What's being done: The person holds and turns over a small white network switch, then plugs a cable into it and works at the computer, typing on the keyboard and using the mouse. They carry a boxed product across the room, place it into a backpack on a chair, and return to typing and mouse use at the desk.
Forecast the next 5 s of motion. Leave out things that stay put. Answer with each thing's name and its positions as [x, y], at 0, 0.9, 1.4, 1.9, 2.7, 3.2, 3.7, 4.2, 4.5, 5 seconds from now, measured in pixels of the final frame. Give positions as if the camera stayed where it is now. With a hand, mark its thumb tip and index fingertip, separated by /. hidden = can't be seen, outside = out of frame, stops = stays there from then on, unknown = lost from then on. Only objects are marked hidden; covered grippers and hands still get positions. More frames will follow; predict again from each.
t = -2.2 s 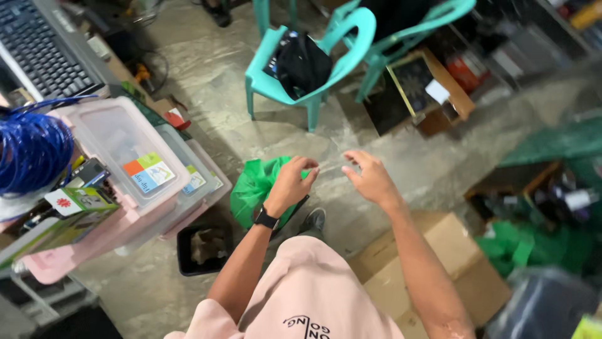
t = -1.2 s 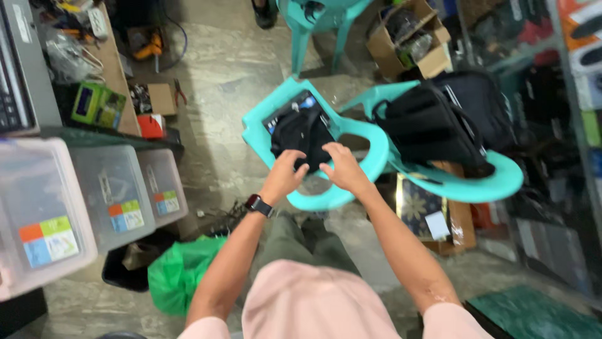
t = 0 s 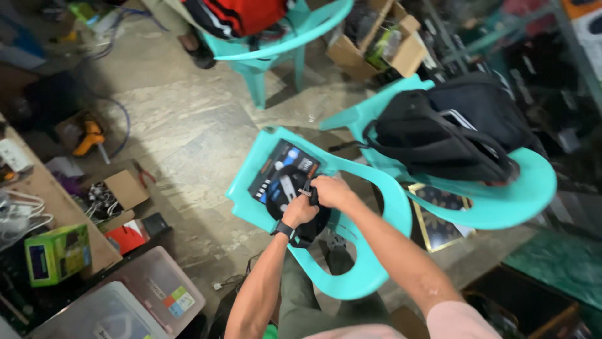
small black sling bag: [297, 202] [368, 99] [419, 94] [411, 97] [408, 93] stops
black backpack with grey stripe: [447, 130] [446, 144] [454, 167] [469, 158] stops
black and blue product box: [280, 169] [280, 169] [280, 169] [280, 169] [283, 173] [282, 176] [309, 132] [436, 110] [446, 125] [457, 113]
left hand: [319, 203]/[314, 194] [356, 114]/[351, 95] [417, 121]/[429, 110] [423, 115]/[428, 103] [301, 165]/[288, 159] [276, 185]/[239, 184] [300, 151]/[253, 149] [407, 123]/[367, 95] [427, 134]/[389, 98] [399, 138]/[361, 113]
right hand: [318, 194]/[308, 183] [394, 156]/[394, 121] [407, 209]/[396, 199] [423, 122]/[423, 96] [329, 159]/[321, 144] [300, 179]/[306, 147] [329, 134]/[333, 109] [454, 126]/[464, 101] [457, 136]/[464, 119] [422, 112]/[423, 105]

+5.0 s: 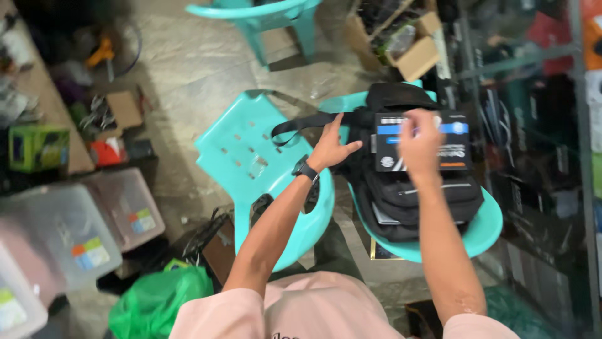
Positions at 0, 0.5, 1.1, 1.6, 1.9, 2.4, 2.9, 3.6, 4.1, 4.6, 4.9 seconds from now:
teal plastic chair: [268, 179] [273, 166] [170, 124] [168, 123] [168, 123] [168, 123] [168, 123] [168, 123] [168, 123] [168, 123] hidden
left hand: [366, 143]/[343, 106] [293, 159]/[274, 138] [188, 148]/[175, 136] [64, 167]/[48, 162] [9, 166]/outside [8, 153]/outside [4, 142]/outside outside outside outside outside
right hand: [400, 124]/[405, 117] [325, 139]/[325, 131] [190, 108]/[179, 93] [83, 130]/[72, 117] [58, 117]/[43, 104] outside outside outside outside outside outside

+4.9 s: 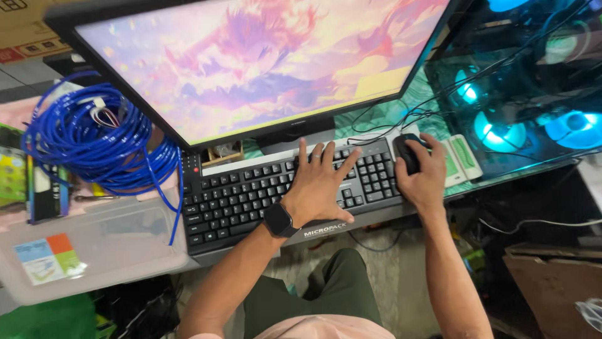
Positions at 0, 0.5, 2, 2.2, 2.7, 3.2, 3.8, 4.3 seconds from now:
black computer mouse: [407, 151] [410, 138] [407, 135] [408, 135] [414, 130] [437, 128] [484, 141] [496, 154]
left hand: [349, 223]/[356, 148] [350, 207]/[353, 125] [340, 192]/[345, 115] [341, 193]/[349, 116] [341, 189]/[346, 114] [344, 184]/[347, 109] [444, 159]/[444, 134] [452, 144]/[450, 140]
right hand: [400, 160]/[409, 144] [403, 142]/[411, 127] [395, 139]/[410, 116] [400, 137]/[409, 118] [406, 131]/[414, 117] [426, 124]/[439, 110] [477, 143]/[497, 123] [486, 157]/[502, 139]

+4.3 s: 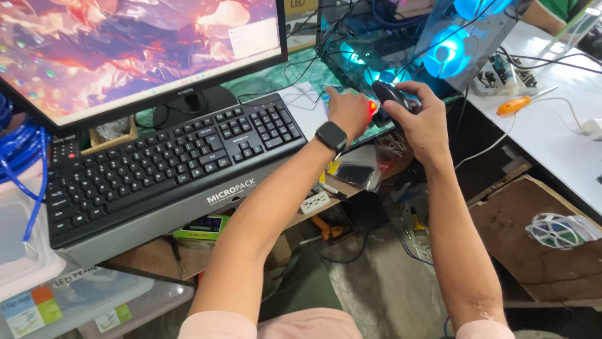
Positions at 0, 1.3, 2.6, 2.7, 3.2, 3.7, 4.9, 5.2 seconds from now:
black computer mouse: [391, 96] [354, 103] hidden hidden hidden hidden [350, 102] [351, 103]
white and green cable tester: [373, 109] [275, 59] outside outside outside outside outside outside
left hand: [364, 113]/[363, 111] [270, 78]/[274, 52] [34, 177]/outside outside outside outside [292, 156]/[295, 138] outside
right hand: [387, 104]/[395, 87] [353, 102]/[357, 86] [49, 154]/[46, 135] [6, 163]/outside outside [2, 176]/outside [351, 113]/[350, 98] [349, 110]/[355, 88]

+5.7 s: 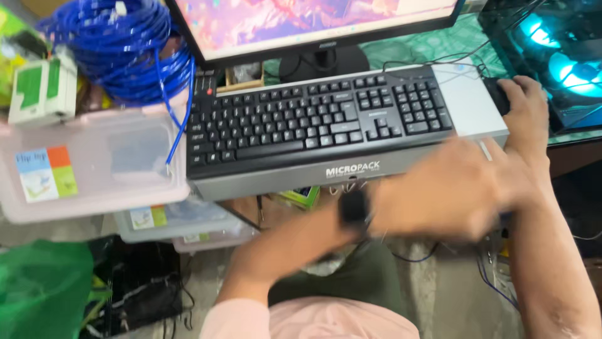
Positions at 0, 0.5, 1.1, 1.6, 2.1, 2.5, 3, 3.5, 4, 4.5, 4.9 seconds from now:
black computer mouse: [498, 95] [496, 92] [523, 89] [516, 102] [495, 106] [499, 101] [483, 101] [461, 103] [481, 106] [488, 96] [496, 95]
black keyboard: [317, 121] [317, 121] [317, 121] [317, 121] [317, 121] [317, 121] [312, 122] [336, 109] [333, 113] [300, 123] [312, 117]
grey Micropack keyboard box: [352, 169] [352, 169] [352, 169] [352, 169] [352, 169] [352, 169] [293, 179] [307, 162] [336, 167] [296, 180] [320, 171]
left hand: [494, 211]/[512, 202] [477, 154]/[500, 113] [487, 103]/[483, 98] [490, 107]/[477, 84] [492, 109]/[477, 91] [502, 134]/[488, 76] [435, 141]/[458, 105] [426, 128]/[432, 117] [449, 145]/[479, 100] [409, 147]/[449, 80] [424, 149]/[436, 99]
right hand: [494, 109]/[504, 90] [491, 107]/[499, 87] [517, 93]/[536, 77] [508, 107]/[528, 85] [480, 113]/[494, 92] [496, 112]/[500, 95] [471, 106]/[486, 90] [448, 119]/[473, 86] [470, 127]/[490, 97] [481, 110]/[496, 85] [484, 102]/[495, 85]

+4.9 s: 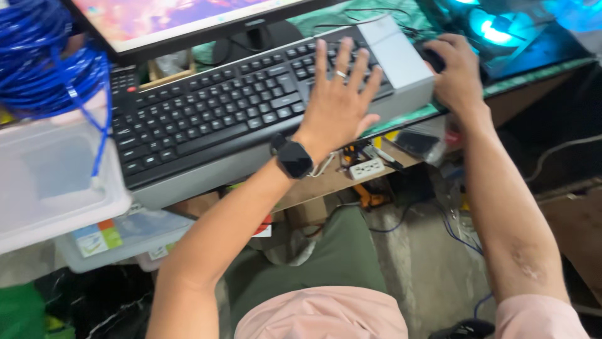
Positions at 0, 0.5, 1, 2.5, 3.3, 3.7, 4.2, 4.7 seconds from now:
black computer mouse: [433, 58] [444, 54] stops
left hand: [375, 120]/[377, 68] [382, 110]/[382, 75] [384, 109]/[380, 68] [386, 94]/[370, 57] [386, 93]/[369, 57] [383, 96]/[366, 62] stops
right hand: [423, 67]/[431, 49] [440, 65]/[446, 50] [441, 64]/[445, 50] [440, 59]/[440, 48] stops

